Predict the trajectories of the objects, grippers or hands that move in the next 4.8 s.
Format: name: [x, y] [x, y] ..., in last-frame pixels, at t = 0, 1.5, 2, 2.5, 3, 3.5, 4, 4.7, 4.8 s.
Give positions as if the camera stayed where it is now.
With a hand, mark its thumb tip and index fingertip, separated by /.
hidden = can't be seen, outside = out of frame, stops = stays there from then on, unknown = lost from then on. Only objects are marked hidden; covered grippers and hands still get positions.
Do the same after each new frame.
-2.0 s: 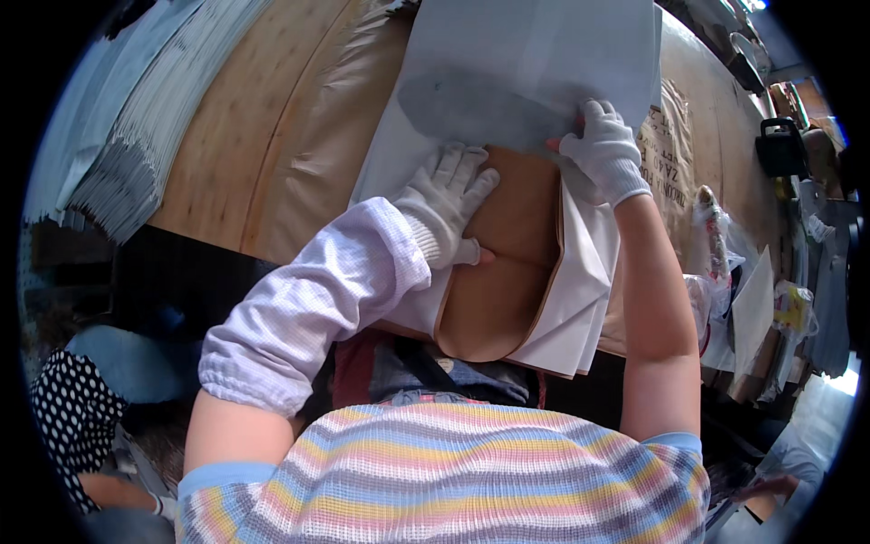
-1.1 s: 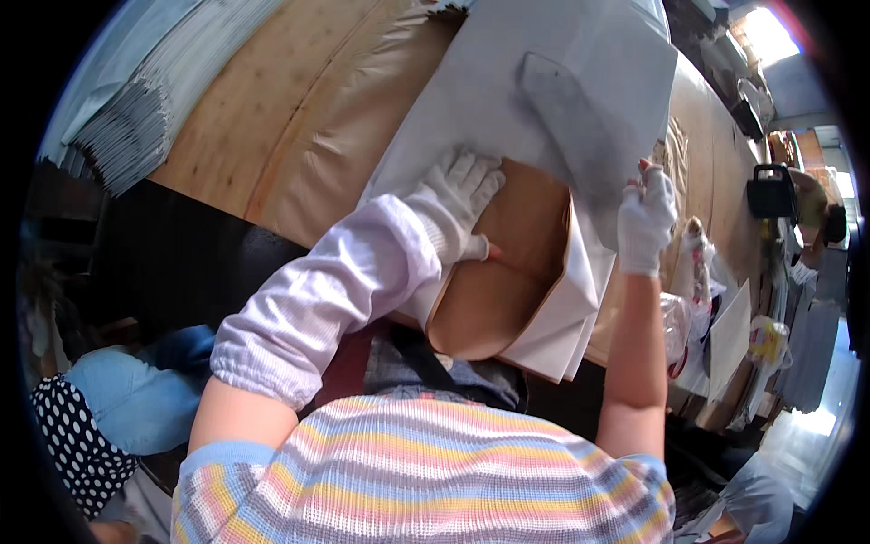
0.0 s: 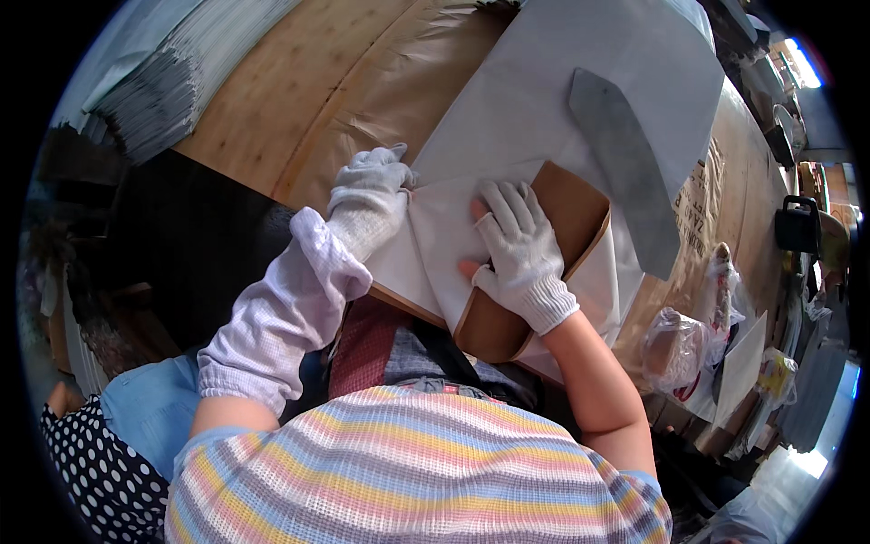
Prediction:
flat metal template plate: [627, 167] [506, 249] [505, 247] [511, 245] [528, 266] [528, 263] [529, 264] [530, 265] [540, 271]
white paper sack with brown lining: [551, 156] [554, 160] [557, 151] [581, 166] [581, 174] [579, 170] [577, 187] [583, 181] [583, 181]
left hand: [402, 193]/[404, 181] [441, 288]/[459, 242] [442, 286]/[459, 238] [434, 281]/[460, 235] [414, 269]/[451, 239] stops
right hand: [477, 268]/[484, 212] [551, 237]/[554, 232] [552, 234]/[554, 229] [548, 238]/[548, 229] [490, 287]/[515, 243] [492, 284]/[513, 240] [488, 362]/[500, 337] [496, 355]/[505, 340] [518, 333]/[536, 303]

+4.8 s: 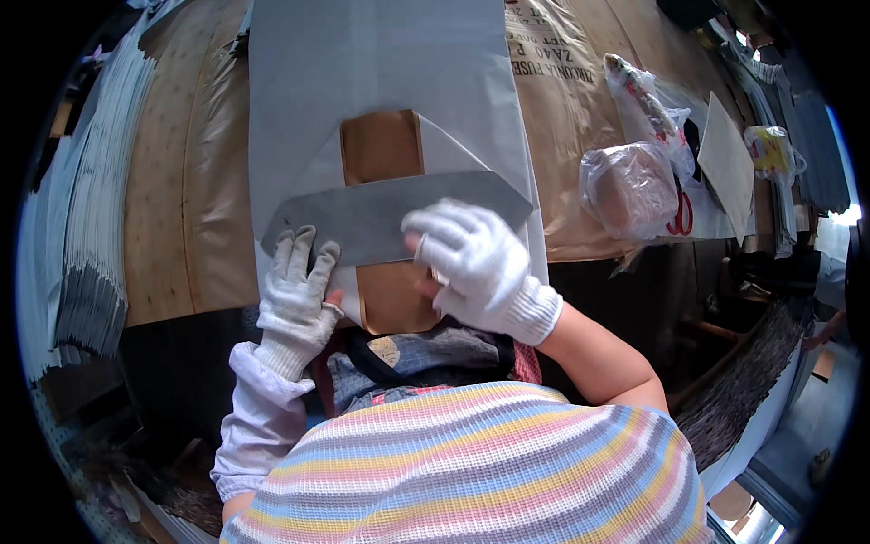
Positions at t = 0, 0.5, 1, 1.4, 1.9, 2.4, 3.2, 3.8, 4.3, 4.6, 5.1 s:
flat metal template plate: [394, 219] [380, 222] [395, 220] [397, 222] [374, 225] [382, 186] [381, 183] [380, 180] [425, 66] stops
left hand: [328, 295]/[330, 246] [330, 292]/[332, 243] [328, 293]/[329, 245] [330, 297]/[330, 247] [333, 267]/[335, 247] [334, 202]/[313, 155] [359, 278]/[337, 196] [290, 188]/[255, 143] [348, 173]/[319, 139] [347, 174]/[322, 146] [339, 169]/[334, 153]
right hand: [431, 285]/[421, 248] [454, 236]/[448, 193] [427, 249]/[417, 193] [429, 253]/[418, 199] [482, 251]/[470, 238] [450, 193]/[477, 150] [450, 258]/[447, 188] [449, 161]/[473, 144] [355, 165]/[358, 147] [343, 156]/[341, 160] [334, 160]/[337, 169]

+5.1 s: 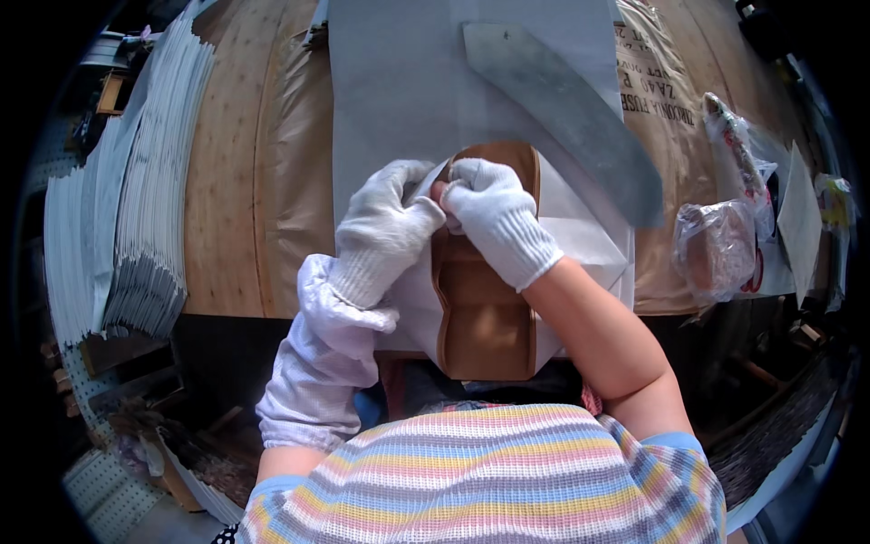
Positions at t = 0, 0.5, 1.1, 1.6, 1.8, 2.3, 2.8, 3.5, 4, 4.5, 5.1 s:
white paper sack with brown lining: [469, 129] [474, 133] [476, 137] [478, 131] [477, 130] [478, 119] [504, 143] [474, 77] [412, 70] [281, 124] [244, 73]
white paper sack with brown lining: hidden hidden hidden hidden hidden hidden hidden hidden hidden [462, 84] [488, 101]
left hand: [436, 195]/[429, 173] [470, 179]/[480, 177] [497, 196]/[486, 193] [502, 197]/[484, 197] [501, 199]/[485, 198] [498, 203]/[501, 192] [510, 160]/[508, 153] [366, 239]/[371, 233] [190, 225]/[192, 206] [215, 247]/[212, 245] [351, 2]/[333, 5]
right hand: [432, 185]/[434, 194] [447, 304]/[448, 286] [542, 219]/[542, 190] [546, 225]/[543, 191] [562, 228]/[553, 195] [561, 222]/[554, 195] [520, 292]/[501, 277] [615, 248]/[616, 239] [504, 211]/[506, 213] [315, 225]/[301, 210] outside/[633, 4]

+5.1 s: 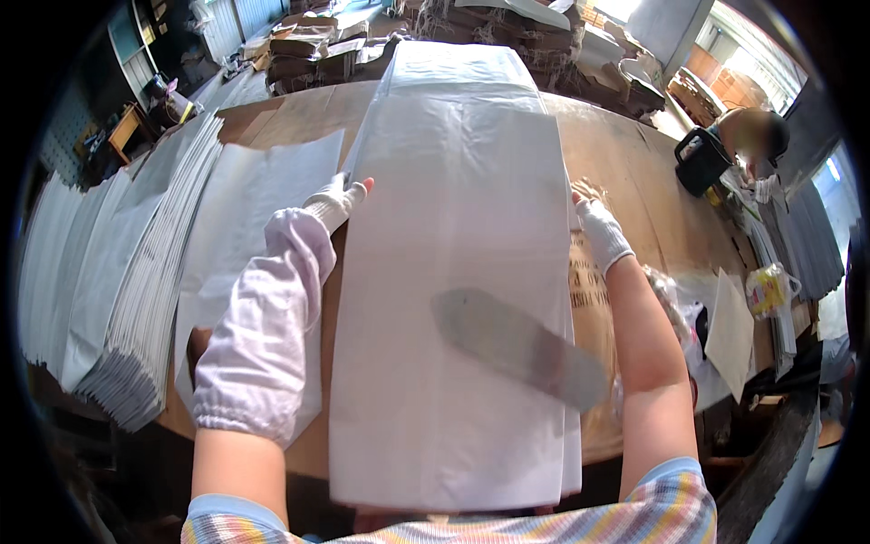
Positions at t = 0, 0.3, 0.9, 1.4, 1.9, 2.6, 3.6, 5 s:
white paper sack with brown lining: [455, 299] [448, 281] [446, 261] [466, 282] [451, 308] [444, 316] [476, 315] [476, 294]
round item wrapped in clear plastic bag: hidden hidden hidden hidden [648, 388] [666, 376] stops
left hand: [359, 187]/[341, 181] [346, 160]/[351, 178] [346, 172]/[358, 184] [376, 155]/[389, 165] [316, 370]/[322, 336] [335, 409]/[326, 365] [337, 506]/[328, 505] [393, 382]/[376, 350]
right hand: [576, 194]/[579, 197] [554, 184]/[547, 196] [554, 192]/[551, 198] [582, 205]/[580, 211] [635, 426]/[667, 389] [604, 416]/[633, 393] [544, 493]/[547, 490] [574, 395]/[569, 376]

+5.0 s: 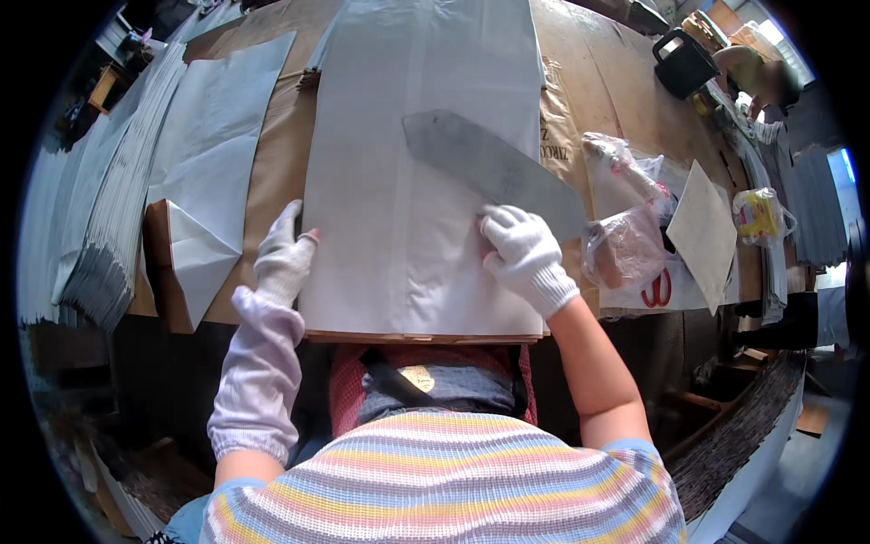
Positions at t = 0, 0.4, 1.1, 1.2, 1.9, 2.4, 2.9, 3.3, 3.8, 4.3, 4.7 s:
white paper sack with brown lining: [424, 163] [425, 177] [430, 182] [429, 180] [440, 167] [434, 161] [428, 157] [430, 171] [425, 167] [430, 158] [424, 171]
left hand: [309, 232]/[294, 202] [310, 276]/[305, 242] [280, 247]/[306, 215] [302, 259]/[313, 232] [311, 246]/[304, 259] [315, 248]/[304, 255] [420, 270]/[436, 212] [343, 267]/[331, 207] [307, 277]/[299, 266] [301, 263]/[275, 215] [348, 277]/[327, 213]
right hand: [494, 247]/[488, 224] [513, 266]/[541, 245] [520, 267]/[524, 264] [524, 267]/[526, 262] [537, 248]/[536, 244] [530, 228]/[535, 207] [412, 240]/[407, 200] [490, 253]/[507, 198] [491, 243]/[508, 196] [492, 243]/[504, 196] [488, 252]/[503, 199]

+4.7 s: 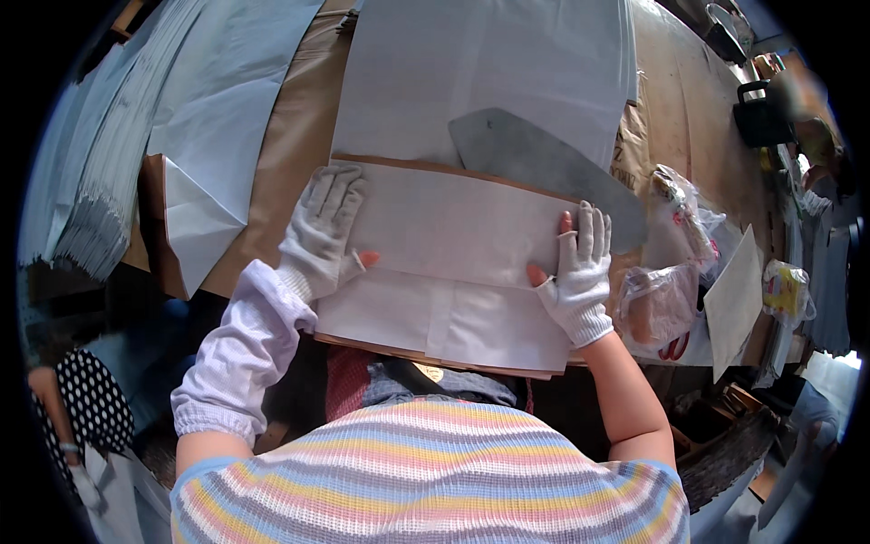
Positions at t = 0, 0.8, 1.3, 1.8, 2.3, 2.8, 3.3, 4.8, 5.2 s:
flat metal template plate: [549, 163] [549, 163] [549, 163] [549, 163] [549, 163] [549, 163] [549, 163] [449, 272] [439, 262]
white paper sack with brown lining: [476, 143] [501, 155] [473, 200] [486, 175] [487, 169] [449, 162] [441, 162] [470, 157] [465, 143]
left hand: [374, 258]/[363, 187] [415, 170]/[435, 104] [440, 338]/[454, 310] [465, 304]/[475, 260] [403, 301]/[441, 218] [270, 246]/[342, 215] [283, 269]/[323, 212] [376, 298]/[331, 232] [386, 317]/[380, 272]
right hand: [530, 267]/[563, 217] [447, 370]/[447, 352] [627, 313]/[575, 255] [512, 299]/[539, 246] [513, 306]/[536, 266] [410, 291]/[393, 270] [390, 283]/[377, 262] [530, 265]/[535, 257] [505, 248]/[511, 240]

